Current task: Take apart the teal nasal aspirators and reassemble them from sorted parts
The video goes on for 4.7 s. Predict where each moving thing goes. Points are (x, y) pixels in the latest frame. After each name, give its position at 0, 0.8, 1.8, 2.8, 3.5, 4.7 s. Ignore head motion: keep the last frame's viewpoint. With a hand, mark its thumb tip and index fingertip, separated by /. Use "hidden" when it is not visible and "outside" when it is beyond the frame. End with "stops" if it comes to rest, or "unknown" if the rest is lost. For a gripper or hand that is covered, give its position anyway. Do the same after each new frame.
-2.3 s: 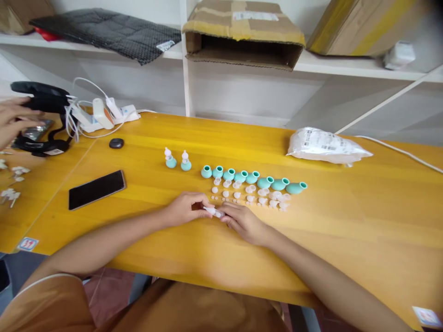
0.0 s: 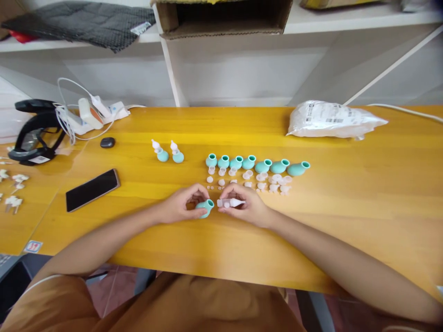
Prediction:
white and clear nozzle assembly: (230, 203) (224, 201) (223, 208) (219, 202) (219, 208) (206, 196)
teal aspirator bulb: (205, 207) (202, 202) (203, 209) (200, 200) (202, 208) (196, 193)
left hand: (208, 211)/(206, 201) (205, 219)/(207, 199) (209, 224)/(210, 205) (206, 207)/(207, 200) (208, 212)/(207, 207) (198, 195)/(201, 189)
right hand: (218, 210)/(222, 201) (219, 206)/(217, 203) (218, 212)/(219, 209) (219, 207)/(219, 204) (219, 214)/(220, 212) (219, 209)/(219, 208)

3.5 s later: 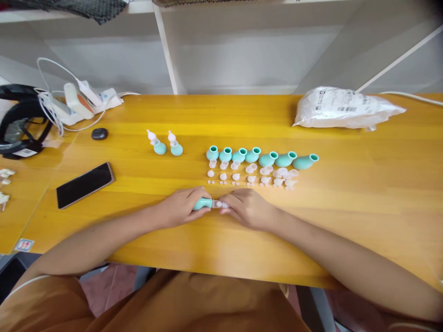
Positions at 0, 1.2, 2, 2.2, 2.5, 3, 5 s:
white and clear nozzle assembly: (221, 204) (207, 192) (206, 139) (211, 144) (199, 138) (198, 135) (193, 144)
teal aspirator bulb: (202, 204) (196, 189) (196, 150) (199, 151) (197, 149) (196, 150) (194, 155)
left hand: (209, 209)/(207, 203) (198, 191)/(202, 185) (196, 152)/(200, 139) (198, 152)/(198, 149) (195, 147)/(195, 144) (196, 147)/(197, 132) outside

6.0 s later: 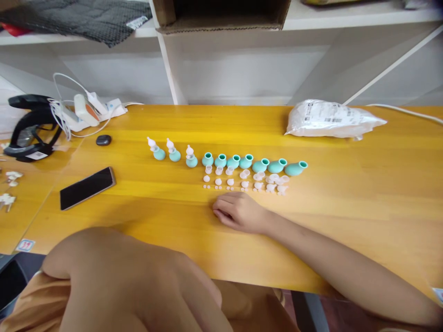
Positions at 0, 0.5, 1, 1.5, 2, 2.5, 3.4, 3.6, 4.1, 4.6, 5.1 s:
white cone tip: (206, 179) (206, 179) (206, 179) (206, 179) (206, 179) (206, 178) (206, 178) (206, 177) (203, 177) (201, 178) (219, 204)
right hand: (216, 211)/(217, 215) (215, 210)/(217, 214) (216, 210)/(217, 215) (216, 211)/(217, 215) (216, 210)/(216, 214) (218, 210)/(218, 215) (220, 206)/(219, 211) (221, 204)/(219, 208) (220, 204)/(219, 209) (219, 202)/(219, 207) (218, 208)/(224, 214)

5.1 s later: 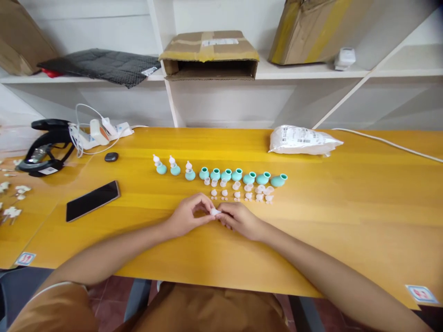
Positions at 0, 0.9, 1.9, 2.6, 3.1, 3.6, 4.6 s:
white cone tip: (215, 212) (216, 210) (213, 216) (212, 217) (213, 221) (212, 223) (214, 219)
tiny translucent valve: hidden (201, 198) (208, 215) (208, 218) (208, 220) (208, 223) hidden
left hand: (216, 217)/(208, 213) (199, 199)/(200, 200) (210, 216)/(209, 216) (211, 220)/(208, 219) (212, 223)/(209, 221) (211, 227)/(210, 223) (213, 224)/(211, 221)
right hand: (214, 216)/(220, 223) (220, 213)/(230, 225) (219, 217)/(222, 225) (218, 218)/(221, 225) stops

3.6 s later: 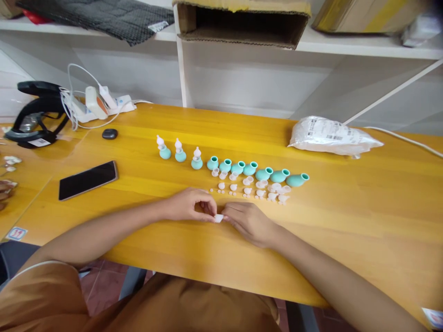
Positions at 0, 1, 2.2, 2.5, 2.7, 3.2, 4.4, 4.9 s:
white cone tip: (219, 219) (221, 215) (220, 216) (221, 217) (231, 235) stops
clear plastic collection cup: (215, 172) (215, 172) (215, 172) (216, 173) (216, 173) (216, 173) (210, 173) (194, 173)
left hand: (216, 222)/(214, 217) (219, 219)/(216, 216) (202, 190)/(213, 184) (203, 191)/(222, 178) (203, 190)/(221, 178) (203, 190)/(218, 179) (198, 186)/(208, 169) (202, 186)/(201, 184)

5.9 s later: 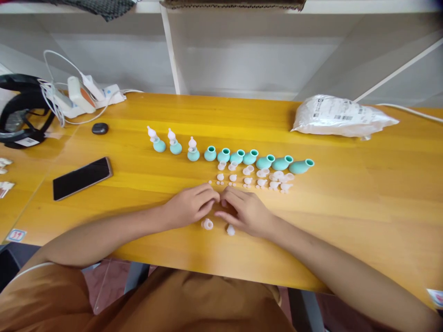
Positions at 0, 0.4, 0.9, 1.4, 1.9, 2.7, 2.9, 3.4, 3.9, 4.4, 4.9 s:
clear plastic collection cup: (207, 224) (219, 218) (236, 209) (225, 195) (220, 198) (220, 200) (220, 200) (222, 194) stops
tiny translucent valve: (210, 182) (210, 183) (209, 184) (209, 186) (213, 197) (215, 200) (215, 200) hidden hidden hidden hidden
left hand: (211, 199)/(217, 201) (200, 187)/(210, 185) (210, 188)/(214, 182) (207, 188)/(211, 187) (217, 202)/(214, 198) (217, 205)/(215, 201) (217, 205)/(216, 203) (216, 202)/(224, 193) (215, 202)/(225, 192) (215, 199)/(222, 189) (215, 199)/(221, 193)
right hand: (218, 210)/(222, 204) (209, 249)/(204, 250) (230, 215)/(230, 207) (229, 196)/(227, 189) (225, 202)/(223, 195) (223, 203)/(221, 199) (224, 203)/(221, 198) (229, 196)/(228, 191) stops

